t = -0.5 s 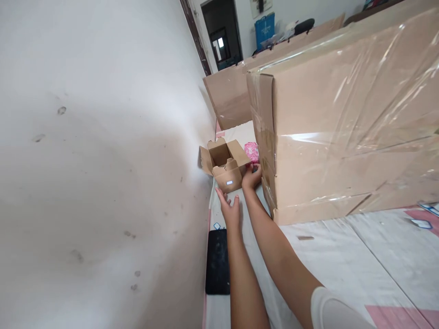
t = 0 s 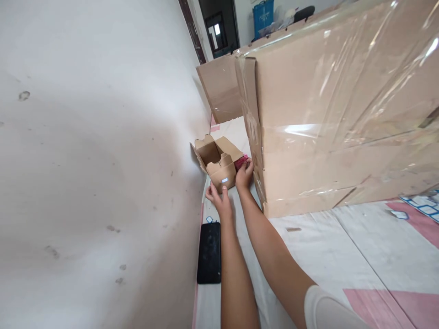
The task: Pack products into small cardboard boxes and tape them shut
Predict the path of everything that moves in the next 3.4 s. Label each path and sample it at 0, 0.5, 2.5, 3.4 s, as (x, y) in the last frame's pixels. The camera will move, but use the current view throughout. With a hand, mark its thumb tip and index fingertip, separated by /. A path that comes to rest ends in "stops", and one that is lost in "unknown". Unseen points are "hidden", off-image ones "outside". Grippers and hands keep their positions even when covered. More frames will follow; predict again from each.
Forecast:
small cardboard box: (219, 164) (207, 179) outside outside
pink product packet: hidden (235, 175) outside hidden
left hand: (222, 188)/(211, 183) (206, 196)/(200, 193) outside/(338, 251) (389, 327)/(370, 286)

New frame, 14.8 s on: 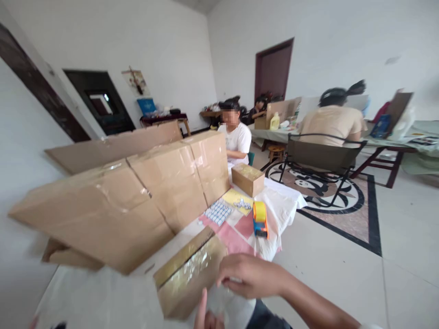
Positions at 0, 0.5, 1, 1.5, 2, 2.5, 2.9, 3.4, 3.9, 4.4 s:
strip of clear tape: (214, 297) (217, 301) (205, 278) (199, 285) (205, 279) (206, 276) (197, 272) (190, 267) (184, 271) (185, 265)
right hand: (227, 286)/(216, 292) (234, 293)/(215, 291) (203, 255)/(191, 266) (195, 257)/(198, 278) (190, 264)/(188, 255) (189, 269)/(185, 254) (197, 255)/(183, 260) (192, 245)/(175, 249) (191, 249)/(173, 252) (189, 250)/(177, 257)

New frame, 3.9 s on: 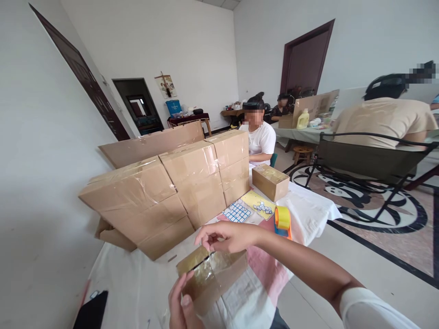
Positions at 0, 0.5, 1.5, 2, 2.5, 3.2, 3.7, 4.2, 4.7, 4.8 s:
small cardboard box: (211, 273) (212, 269) (212, 265) (208, 263) (208, 262) (210, 257) (214, 256) (214, 254) stops
strip of clear tape: (206, 270) (205, 263) (207, 258) (199, 260) (202, 261) hidden hidden hidden hidden hidden
small white label sticker: hidden hidden hidden hidden hidden hidden (251, 196) (256, 203) (254, 213) (254, 216)
left hand: (186, 294)/(185, 277) (208, 286)/(206, 264) (208, 284)/(197, 260) (211, 284)/(193, 259) (211, 285)/(213, 266) (211, 285)/(216, 264) stops
right hand: (213, 249)/(197, 249) (212, 250)/(200, 255) (209, 251)/(204, 251) (203, 253)/(202, 246) (200, 251)/(195, 256) (261, 202)/(256, 201) (252, 193)/(251, 194) (262, 206)/(262, 207) (262, 200)/(261, 201) (262, 200)/(262, 200)

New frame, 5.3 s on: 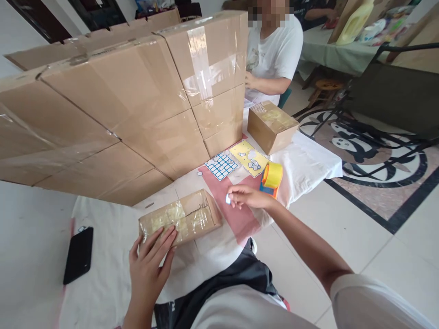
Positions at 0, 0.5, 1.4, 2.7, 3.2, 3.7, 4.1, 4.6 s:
small cardboard box: (180, 220) (182, 220) (178, 220) (322, 250) (300, 158) (288, 136) stops
small white label sticker: (228, 198) (218, 207) hidden hidden hidden hidden hidden hidden
small cardboard box: (39, 193) (39, 193) (39, 193) (39, 193) (39, 193) (39, 193) (29, 187) outside
left hand: (171, 245)/(177, 230) (171, 245)/(177, 230) (173, 247)/(176, 232) (197, 226)/(206, 224) unknown
right hand: (228, 196)/(233, 201) (217, 205)/(219, 211) (220, 216)/(212, 207) (382, 303)/(404, 254) (301, 174)/(334, 160) (293, 154)/(308, 142) (148, 220)/(143, 209) (91, 219)/(86, 206)

